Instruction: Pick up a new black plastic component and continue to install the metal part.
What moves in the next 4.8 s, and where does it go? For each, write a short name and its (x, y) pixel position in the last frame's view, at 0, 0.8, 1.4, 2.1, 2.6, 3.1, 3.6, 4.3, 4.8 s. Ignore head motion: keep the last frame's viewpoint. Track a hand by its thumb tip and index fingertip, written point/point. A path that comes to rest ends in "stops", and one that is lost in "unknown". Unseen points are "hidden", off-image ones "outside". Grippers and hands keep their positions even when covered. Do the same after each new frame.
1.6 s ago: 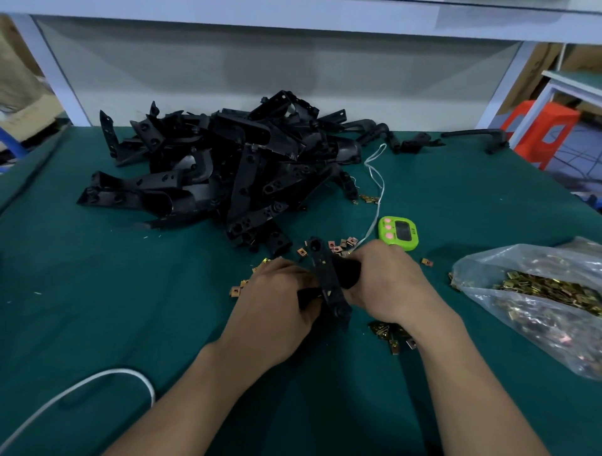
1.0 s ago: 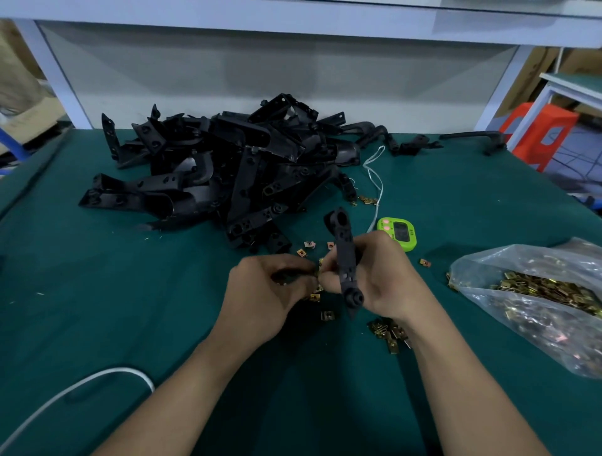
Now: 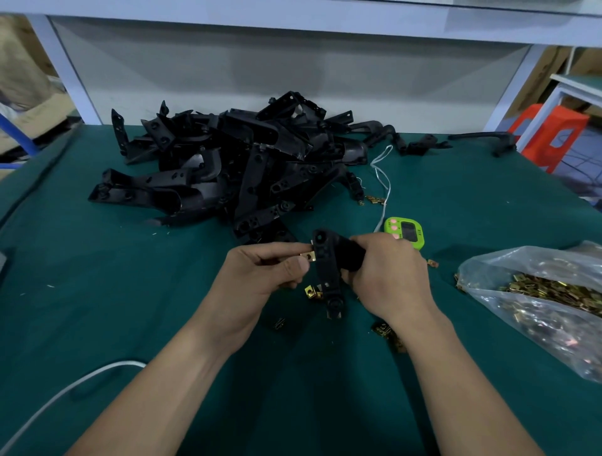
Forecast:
black plastic bracket: (337, 263) (329, 272) (319, 279) (348, 256) (343, 254) (348, 248) (348, 249) (338, 256) (338, 259)
brass clip nut: (310, 256) (306, 269) (322, 250) (336, 234) (331, 236) (337, 234) (337, 234) (323, 245) (323, 249)
left hand: (308, 264)/(313, 250) (311, 278)/(309, 248) (302, 277)/(290, 228) (336, 294)/(335, 275) (324, 284)/(329, 279) (322, 271)/(332, 262) (316, 262)/(327, 272) (324, 296)/(319, 271) (324, 278)/(323, 272)
right hand: (345, 266)/(345, 256) (362, 269)/(343, 257) (352, 272)/(331, 262) (363, 266)/(361, 252) (354, 261)/(353, 249) (357, 257)/(356, 246) (360, 254)/(357, 245) (354, 265)/(353, 261) (362, 268)/(359, 266)

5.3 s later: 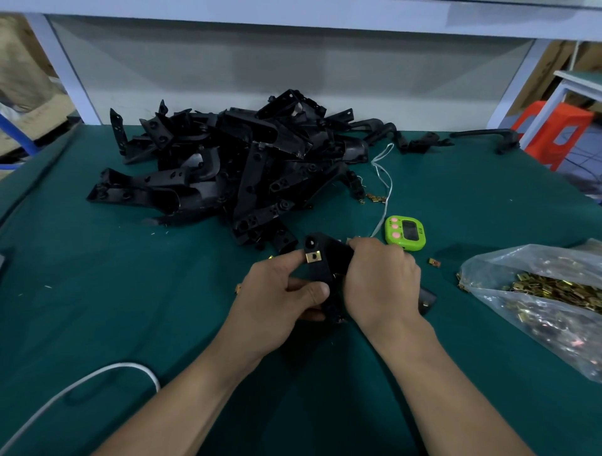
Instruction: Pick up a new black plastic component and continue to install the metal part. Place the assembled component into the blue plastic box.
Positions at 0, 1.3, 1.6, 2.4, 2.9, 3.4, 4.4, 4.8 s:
black plastic bracket: (331, 266) (336, 249) (334, 250) (329, 252) (389, 223) outside hidden hidden
brass clip nut: (313, 256) (326, 230) (322, 232) (316, 234) (367, 186) outside hidden hidden
brass clip nut: hidden (321, 265) (317, 265) (312, 267) (343, 217) outside hidden hidden
left hand: (323, 287)/(337, 257) (341, 274)/(320, 293) (335, 274)/(310, 298) (327, 277)/(300, 300) (355, 226)/(345, 248) outside (423, 188)/(477, 184) (180, 230)/(200, 223)
right hand: (364, 258)/(349, 247) (358, 263)/(356, 249) (360, 265)/(354, 255) (345, 271)/(355, 265) (374, 261)/(393, 269) outside (521, 219)/(498, 210) (333, 189)/(336, 183)

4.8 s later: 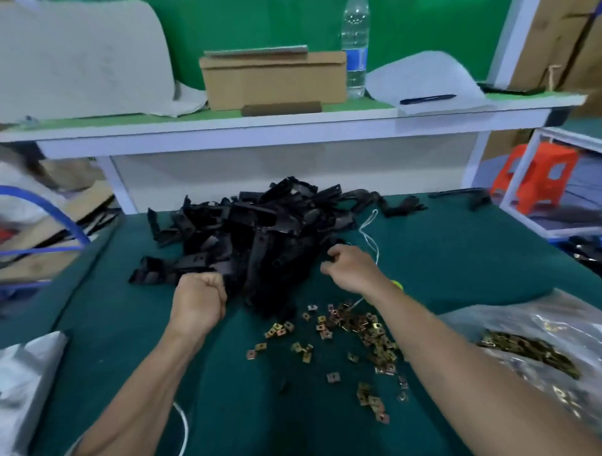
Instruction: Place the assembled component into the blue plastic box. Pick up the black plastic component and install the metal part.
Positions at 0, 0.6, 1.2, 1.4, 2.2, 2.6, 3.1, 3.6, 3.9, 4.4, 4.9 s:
black plastic bracket: hidden (295, 260) (324, 323) (312, 344) (333, 316) (352, 308) (361, 311) (353, 322) (355, 310) (350, 346) (348, 308)
left hand: (203, 312)/(217, 306) (279, 333)/(276, 323) (271, 326)/(271, 324) (269, 328)/(274, 324) (285, 328)/(289, 322) (287, 332)/(290, 326) (302, 344)/(308, 335) (304, 347)/(306, 337) (327, 356)/(326, 339) (325, 364)/(327, 356) (320, 338)/(323, 336)
right hand: (321, 264)/(325, 256) (290, 269)/(296, 270) (345, 325)/(338, 329) (347, 339)/(329, 330) (337, 319)/(343, 318) (359, 319)/(361, 316) (365, 325)/(353, 313) (346, 338)/(354, 341) (345, 322)/(346, 323) (349, 363)/(346, 358) (324, 337)/(320, 335)

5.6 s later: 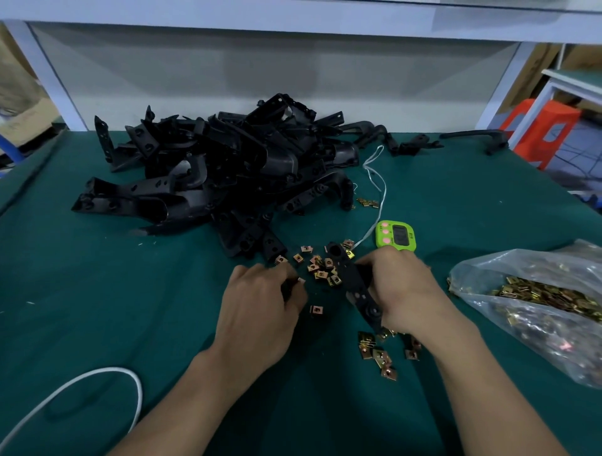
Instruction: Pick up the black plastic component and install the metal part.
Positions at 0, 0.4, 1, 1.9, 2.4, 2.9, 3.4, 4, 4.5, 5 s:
black plastic bracket: (357, 285) (354, 276) (341, 277) (327, 268) (326, 268) (322, 274) (318, 276) (316, 270) (309, 281) (323, 273)
brass clip nut: hidden (320, 281) (301, 269) (299, 262) (298, 262) hidden hidden (292, 260) (283, 267) (299, 265)
left hand: (299, 286)/(296, 287) (316, 292)/(330, 259) (306, 275)/(306, 264) (293, 250)/(304, 266) (292, 251)/(302, 267) (291, 253)/(300, 274) (310, 279)/(300, 309) (298, 261)/(300, 281) (291, 272)/(299, 282) (306, 270)/(306, 287)
right hand: (359, 294)/(353, 284) (342, 282)/(334, 292) (349, 286)/(342, 261) (329, 279)/(321, 232) (329, 280)/(320, 233) (323, 283)/(316, 238) (329, 285)/(313, 243) (313, 284)/(309, 242) (315, 286)/(306, 240) (320, 283)/(319, 235)

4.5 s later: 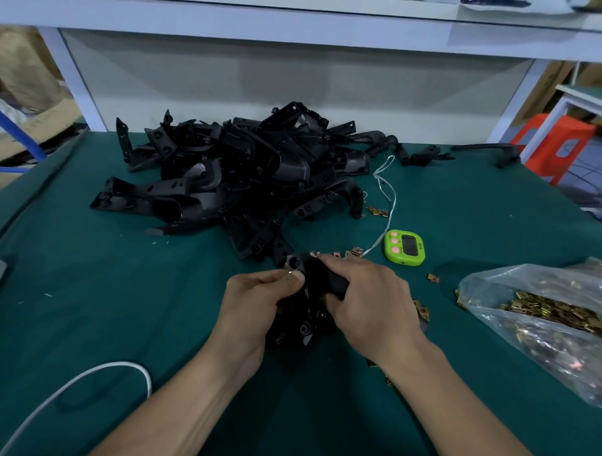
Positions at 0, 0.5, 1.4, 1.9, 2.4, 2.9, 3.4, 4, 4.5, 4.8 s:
black plastic bracket: (318, 287) (332, 279) (392, 250) (383, 262) (398, 257) (395, 269) (386, 254) (368, 275) (378, 267) (363, 281)
brass clip nut: (293, 272) (309, 270) (389, 227) (375, 238) (392, 234) (388, 247) (397, 226) (360, 253) (374, 244) (358, 255)
left hand: (300, 277)/(308, 287) (316, 275)/(315, 292) (308, 303)/(315, 300) (318, 299)/(323, 292) (307, 295)/(316, 286) (313, 298)/(322, 283) (327, 286)/(331, 266) (303, 278)/(313, 281) (308, 293)/(318, 282) (314, 292)/(330, 267)
right hand: (324, 291)/(316, 245) (328, 289)/(329, 242) (376, 264)/(394, 257) (365, 279)/(380, 293) (391, 268)/(400, 270) (384, 291)/(386, 285) (329, 281)/(337, 285) (368, 288)/(364, 283) (350, 271)/(346, 266) (324, 292)/(326, 290)

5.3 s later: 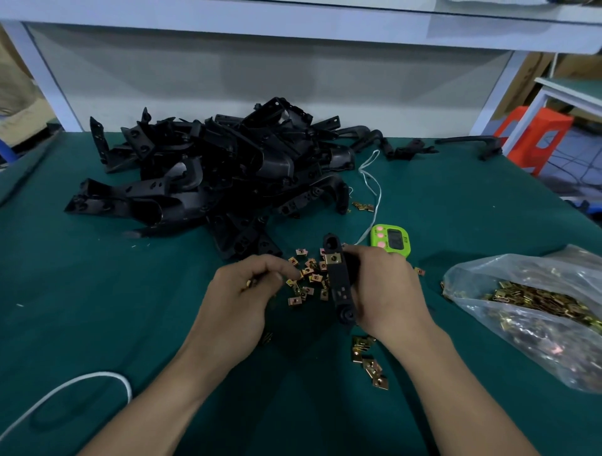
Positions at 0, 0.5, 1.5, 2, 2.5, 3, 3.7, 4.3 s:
black plastic bracket: (341, 275) (333, 279) (329, 283) (319, 288) (328, 281) (325, 276) (497, 324) outside
brass clip nut: (333, 259) (325, 262) (319, 268) (307, 274) (319, 263) (316, 263) hidden hidden
brass clip nut: (307, 290) (308, 298) (315, 303) (317, 307) (323, 298) (323, 297) hidden hidden
left hand: (278, 273)/(298, 268) (304, 302)/(308, 291) (317, 312)/(315, 305) (329, 326)/(320, 284) (319, 306)/(322, 310) (320, 300)/(314, 256) (451, 273)/(441, 279) outside
right hand: (346, 284)/(330, 258) (335, 292)/(325, 257) (348, 280)/(333, 252) (346, 286)/(326, 265) (346, 286)/(332, 255) (349, 276)/(338, 254) (480, 340)/(484, 330) outside

